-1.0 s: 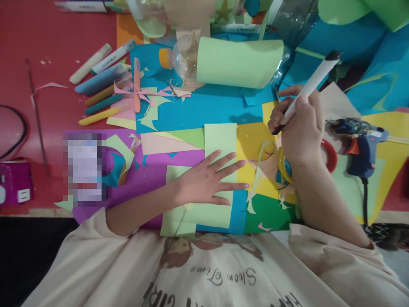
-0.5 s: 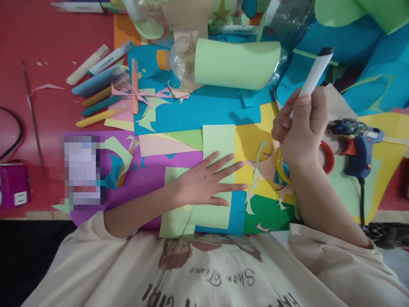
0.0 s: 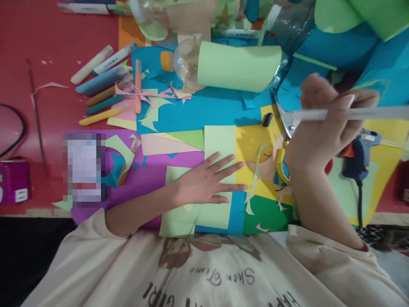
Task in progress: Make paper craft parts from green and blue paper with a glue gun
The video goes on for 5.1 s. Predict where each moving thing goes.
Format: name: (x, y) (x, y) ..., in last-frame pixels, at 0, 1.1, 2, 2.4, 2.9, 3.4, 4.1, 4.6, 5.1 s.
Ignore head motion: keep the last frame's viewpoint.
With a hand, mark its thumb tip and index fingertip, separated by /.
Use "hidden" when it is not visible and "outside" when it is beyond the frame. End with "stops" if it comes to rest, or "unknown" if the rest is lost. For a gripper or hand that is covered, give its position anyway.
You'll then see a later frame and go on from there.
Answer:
white marker with black tip: hidden (251, 140) (224, 186) (244, 161) (239, 149) (239, 151) (236, 155) (235, 155) (237, 151)
left hand: (226, 202)/(248, 187) (211, 159)/(214, 143) (214, 164)/(211, 130) stops

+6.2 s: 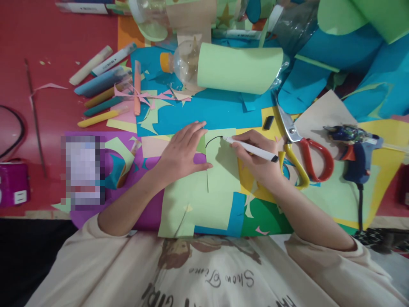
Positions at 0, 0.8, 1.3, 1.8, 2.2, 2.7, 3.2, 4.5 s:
white marker with black tip: (251, 149) (263, 148) (268, 148) (273, 147) (274, 147) (297, 144) (282, 125) (258, 147)
black marker cap: (268, 122) (268, 122) (268, 122) (268, 122) (268, 122) (268, 122) (268, 123) (208, 147)
right hand: (232, 144)/(232, 146) (245, 143)/(247, 151) (249, 144)/(251, 151) (253, 143)/(256, 153) (254, 145)/(258, 154) (269, 137)/(264, 146) (265, 133)/(266, 119) (256, 135)/(248, 145)

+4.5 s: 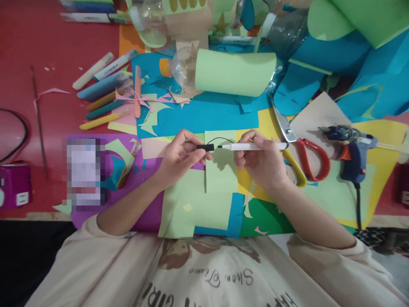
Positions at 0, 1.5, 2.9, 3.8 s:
white marker with black tip: (253, 147) (241, 153) (167, 111) (167, 111)
black marker cap: (206, 148) (210, 153) (150, 97) (150, 97)
light green paper rectangle: (221, 161) (221, 161) (223, 157) (212, 165)
left hand: (208, 151)/(196, 148) (212, 157)/(203, 155) (215, 164)/(211, 135) (214, 164)/(216, 165)
right hand: (251, 135)/(244, 145) (233, 148)/(236, 157) (242, 139)/(246, 131) (232, 147)/(236, 145)

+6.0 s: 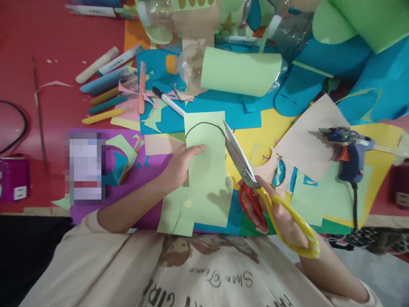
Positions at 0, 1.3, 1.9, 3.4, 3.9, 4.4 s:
scissors with red and yellow handles: (256, 188) (252, 183) (251, 183) hidden (252, 180) (253, 181)
left hand: (205, 145)/(205, 145) (206, 144)/(206, 145) (207, 144)/(207, 145) (210, 148)/(203, 151) (211, 148)/(205, 153) (210, 149)/(204, 154)
right hand: (275, 204)/(236, 184) (265, 200)/(233, 183) (264, 197)/(234, 185) unknown

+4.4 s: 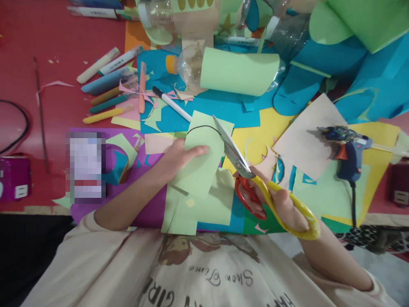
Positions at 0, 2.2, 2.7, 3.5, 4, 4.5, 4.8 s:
light green paper rectangle: (203, 155) (203, 144) (200, 147) (200, 144) (198, 145) (195, 142) (192, 138)
left hand: (210, 147)/(204, 153) (199, 159)/(195, 163) (196, 163)/(191, 165) (195, 160)/(189, 164) (192, 162)/(187, 161) (166, 131)/(177, 147) (193, 182)/(204, 166)
right hand: (281, 191)/(234, 181) (319, 197)/(235, 179) (295, 200)/(233, 184) (283, 196)/(236, 176) (291, 195)/(237, 181) (283, 192)/(239, 181) (269, 190)/(230, 185)

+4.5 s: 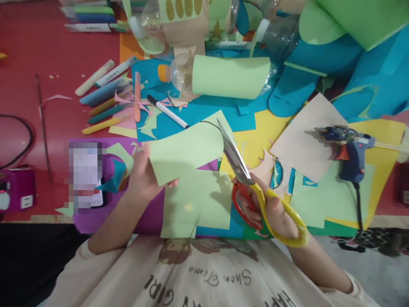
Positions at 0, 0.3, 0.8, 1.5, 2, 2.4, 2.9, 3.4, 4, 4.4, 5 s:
scissors with red and yellow handles: (248, 184) (239, 186) (240, 189) (238, 182) (242, 184) (246, 186) (248, 187) (251, 189) (250, 192) (249, 190) (248, 188)
left hand: (157, 141)/(172, 155) (183, 194)/(199, 173) (200, 149)/(200, 171) (202, 154)/(206, 175) (201, 154)/(202, 176) (199, 153)/(202, 174) (197, 153)/(200, 174) (194, 153)/(202, 172) (199, 155)/(194, 177) (205, 159)/(192, 183) (204, 162)/(192, 185)
right hand: (277, 199)/(235, 187) (263, 197)/(226, 192) (277, 207)/(221, 191) (275, 200)/(225, 191) (281, 202)/(223, 182) (279, 205)/(228, 183) (279, 206)/(231, 183) (277, 212)/(232, 185) (273, 213)/(230, 189) unknown

